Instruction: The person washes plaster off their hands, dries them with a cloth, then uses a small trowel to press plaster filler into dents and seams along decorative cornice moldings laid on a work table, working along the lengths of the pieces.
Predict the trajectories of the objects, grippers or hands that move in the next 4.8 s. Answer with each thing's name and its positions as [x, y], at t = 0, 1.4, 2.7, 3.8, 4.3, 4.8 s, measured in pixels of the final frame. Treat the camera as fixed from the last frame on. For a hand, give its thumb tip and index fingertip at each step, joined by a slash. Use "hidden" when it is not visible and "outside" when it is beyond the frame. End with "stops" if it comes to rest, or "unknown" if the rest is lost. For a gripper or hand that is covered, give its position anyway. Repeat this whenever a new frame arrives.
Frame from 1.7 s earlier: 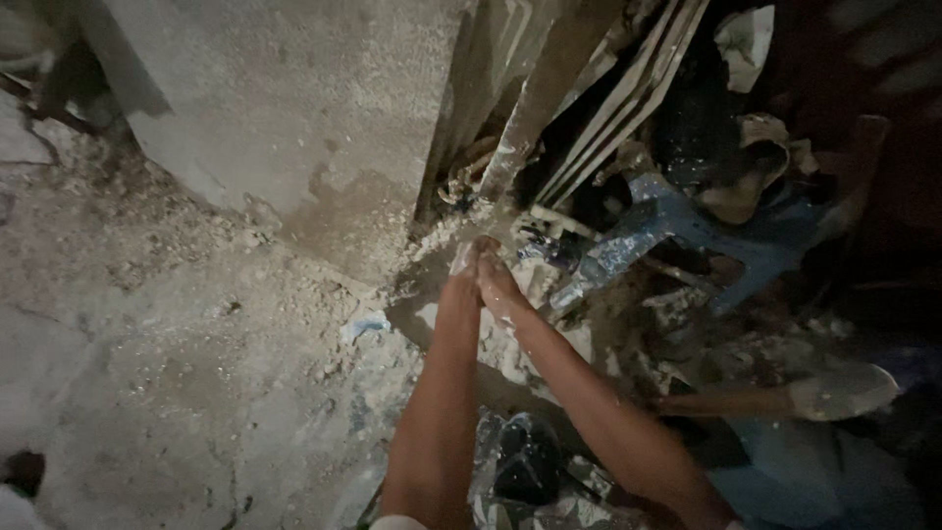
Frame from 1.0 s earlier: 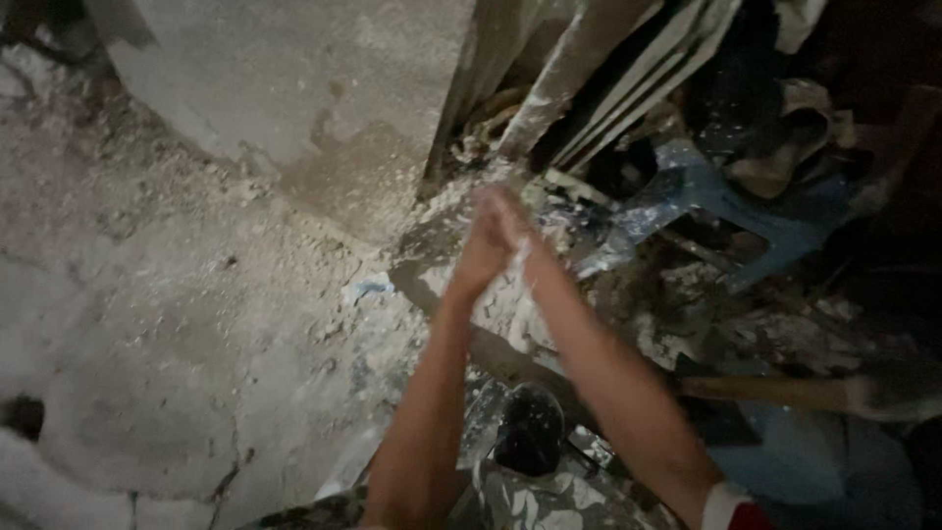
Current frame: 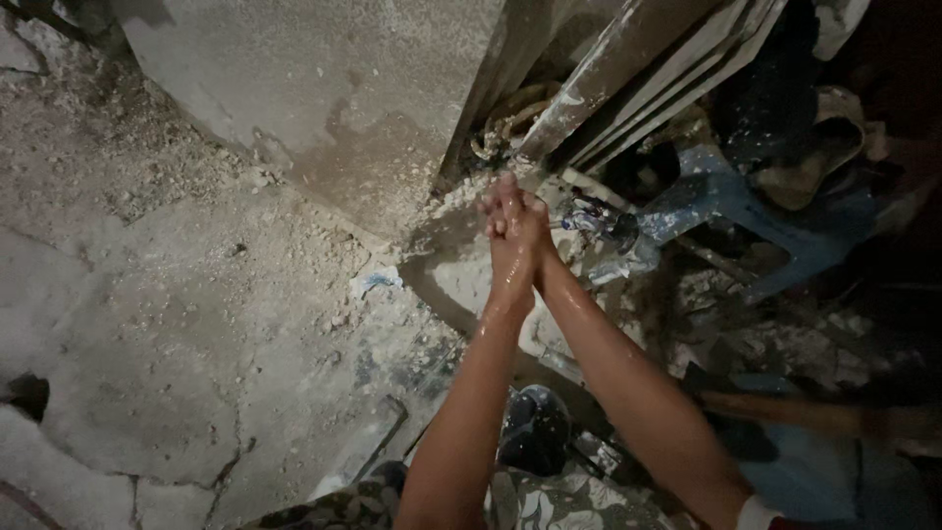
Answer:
small blue profile scraper: [378, 280] [378, 280] hidden [496, 221] [507, 223] [512, 228]
left hand: [537, 203]/[518, 199] [539, 228]/[515, 216] [377, 276]/[368, 255] [510, 232]/[511, 223] [511, 228]/[519, 238] [497, 216]/[504, 238]
right hand: [492, 162]/[479, 189] [410, 157]/[436, 185] [476, 215]/[479, 204] [512, 254]/[536, 249] [527, 226]/[498, 229] [525, 228]/[502, 228]

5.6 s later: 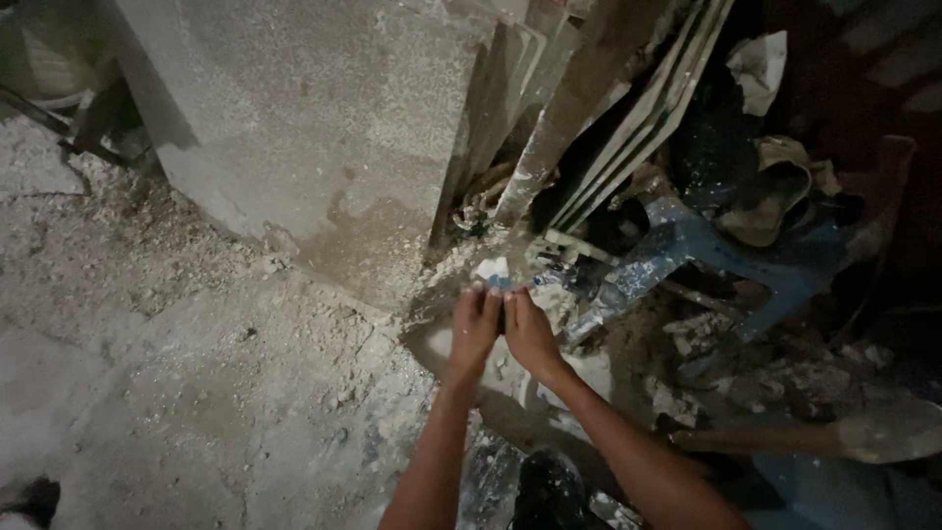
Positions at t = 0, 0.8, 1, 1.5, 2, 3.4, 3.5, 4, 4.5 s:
small blue profile scraper: [495, 281] [490, 307] [495, 304] [496, 293] [496, 312] [510, 272] [512, 278] [534, 264] [525, 271]
left hand: [494, 292]/[500, 298] [495, 282]/[509, 290] [478, 262]/[504, 273] [489, 277]/[503, 284] [490, 272]/[501, 284] [515, 281]/[516, 271] [487, 263]/[497, 256] [511, 275]/[509, 247] [510, 281]/[501, 269]
right hand: [505, 290]/[507, 297] [504, 307]/[503, 307] [504, 303]/[503, 303] [506, 303]/[500, 321] [499, 309]/[486, 323] [513, 258]/[492, 261] [514, 250]/[490, 259] [516, 262]/[495, 257] [502, 259]/[491, 271]

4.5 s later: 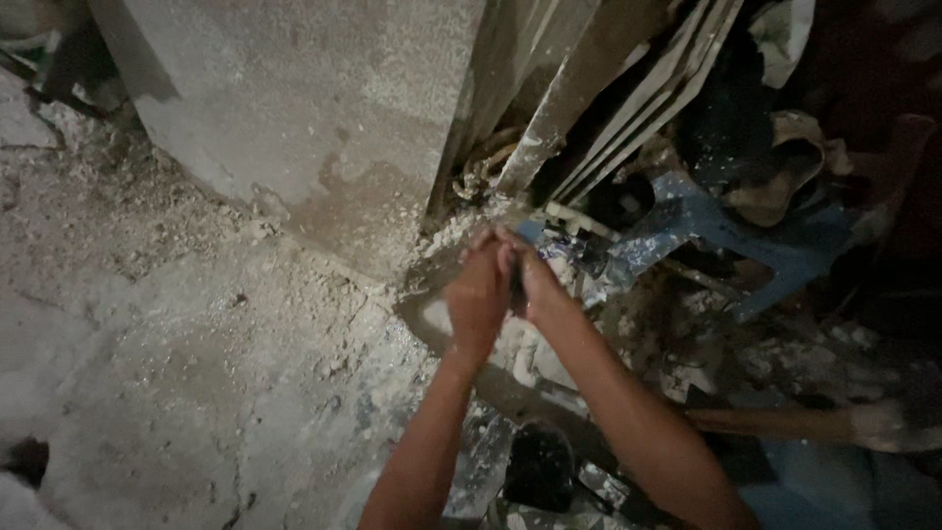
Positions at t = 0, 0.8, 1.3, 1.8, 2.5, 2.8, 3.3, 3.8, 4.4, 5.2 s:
small blue profile scraper: [525, 243] [487, 266] hidden hidden hidden hidden hidden hidden hidden hidden
left hand: [511, 252]/[502, 240] [507, 283]/[477, 248] unknown
right hand: [503, 229]/[490, 241] [494, 240]/[459, 264] outside unknown

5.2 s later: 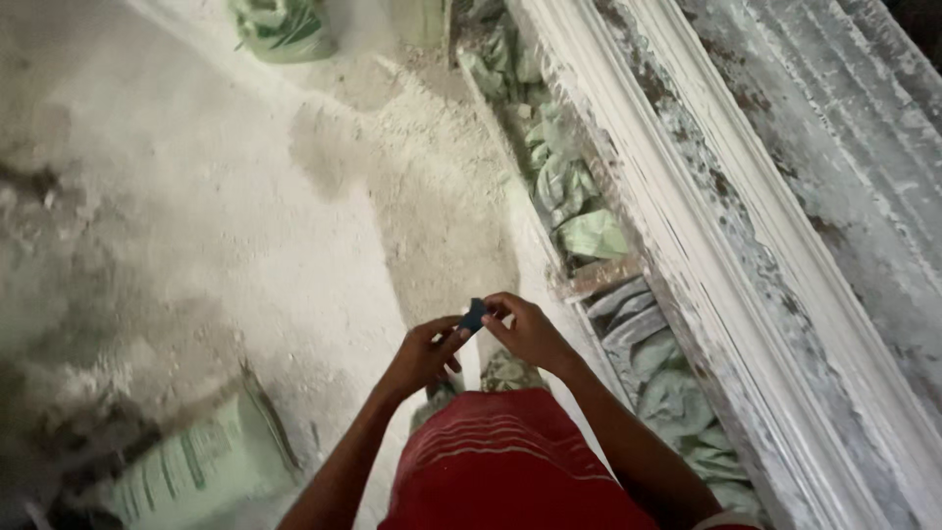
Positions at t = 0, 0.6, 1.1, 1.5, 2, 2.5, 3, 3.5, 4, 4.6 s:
small blue profile scraper: [473, 317] [472, 77] outside outside outside stops
white cloth: hidden hidden hidden hidden hidden hidden outside outside [426, 19] outside
left hand: [466, 332]/[467, 320] [449, 86]/[451, 100] outside outside outside outside outside outside outside outside
right hand: [488, 320]/[486, 308] [500, 69]/[497, 78] [586, 14]/[578, 24] outside outside unknown

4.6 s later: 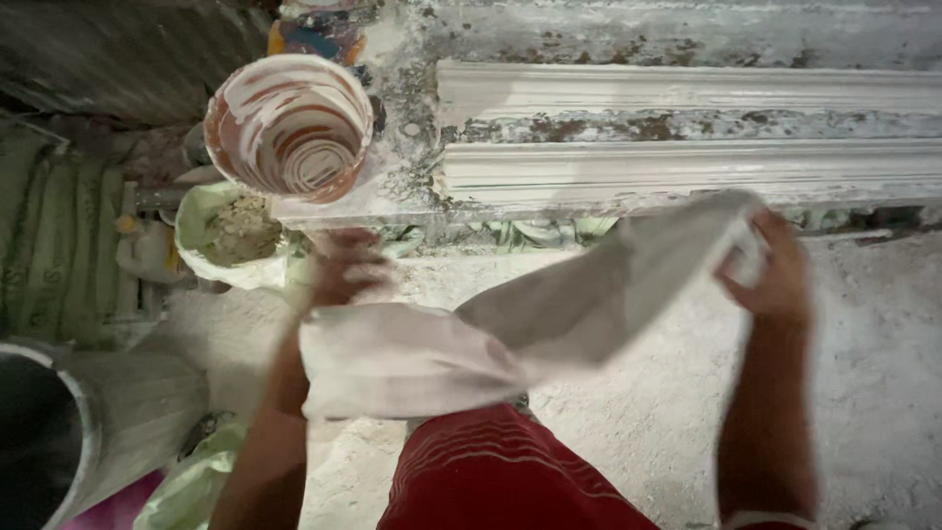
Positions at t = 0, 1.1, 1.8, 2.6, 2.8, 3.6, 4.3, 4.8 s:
white cloth: [523, 339] [475, 313] [437, 298] [474, 344] [458, 337] [560, 303] [544, 264] [506, 345]
left hand: [381, 252]/[381, 261] [512, 259]/[512, 269] [463, 268]/[467, 276] [509, 288]/[508, 296] [506, 293]/[506, 300] [586, 312]/[578, 315] [499, 257]/[556, 237] [539, 216]/[565, 193]
right hand: [715, 240]/[731, 228] [496, 296]/[471, 301] [481, 341]/[470, 323] [479, 360]/[468, 351] [527, 377]/[522, 352] [573, 285]/[570, 246] [576, 283]/[559, 248] [570, 293]/[549, 257]

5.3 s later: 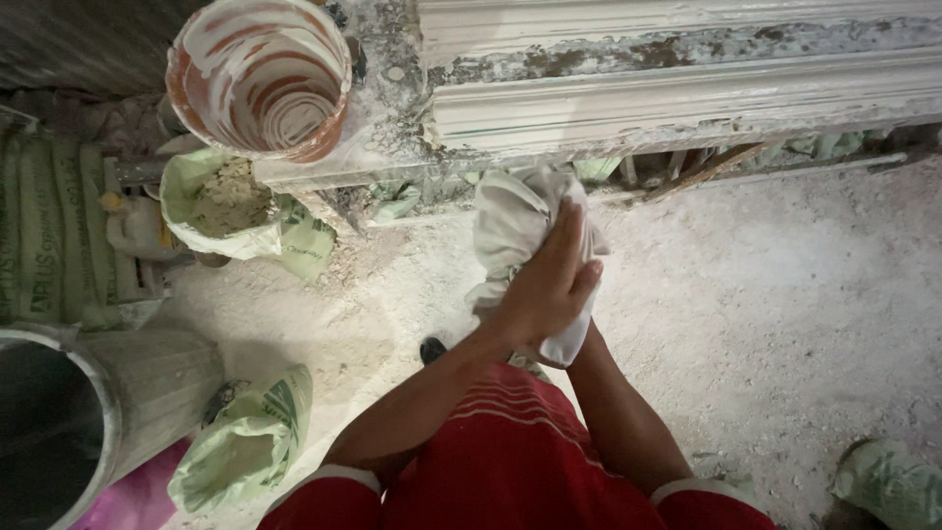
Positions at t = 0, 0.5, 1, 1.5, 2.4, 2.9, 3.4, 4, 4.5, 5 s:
white cloth: [530, 250] [540, 253] [521, 279] [514, 266] [529, 38] outside outside hidden hidden hidden
plaster-coated orange bucket: [259, 79] [259, 79] [259, 79] [259, 79] [259, 79] [259, 79] [259, 79] [290, 99] [335, 129] [268, 96]
wide flat metal scraper: [358, 60] [358, 60] [358, 60] [358, 60] [358, 60] [358, 60] [358, 60] [358, 60] [408, 72] [300, 15]
left hand: [600, 261]/[572, 201] [564, 296]/[550, 247] [510, 282]/[499, 228] [487, 245]/[532, 250] [537, 58]/[531, 3] unknown
right hand: [590, 244]/[560, 204] [591, 221]/[584, 198] [500, 263]/[497, 248] [520, 252]/[517, 231] outside outside outside [415, 51]/[406, 49] [408, 81]/[406, 76] [342, 62]/[346, 51]

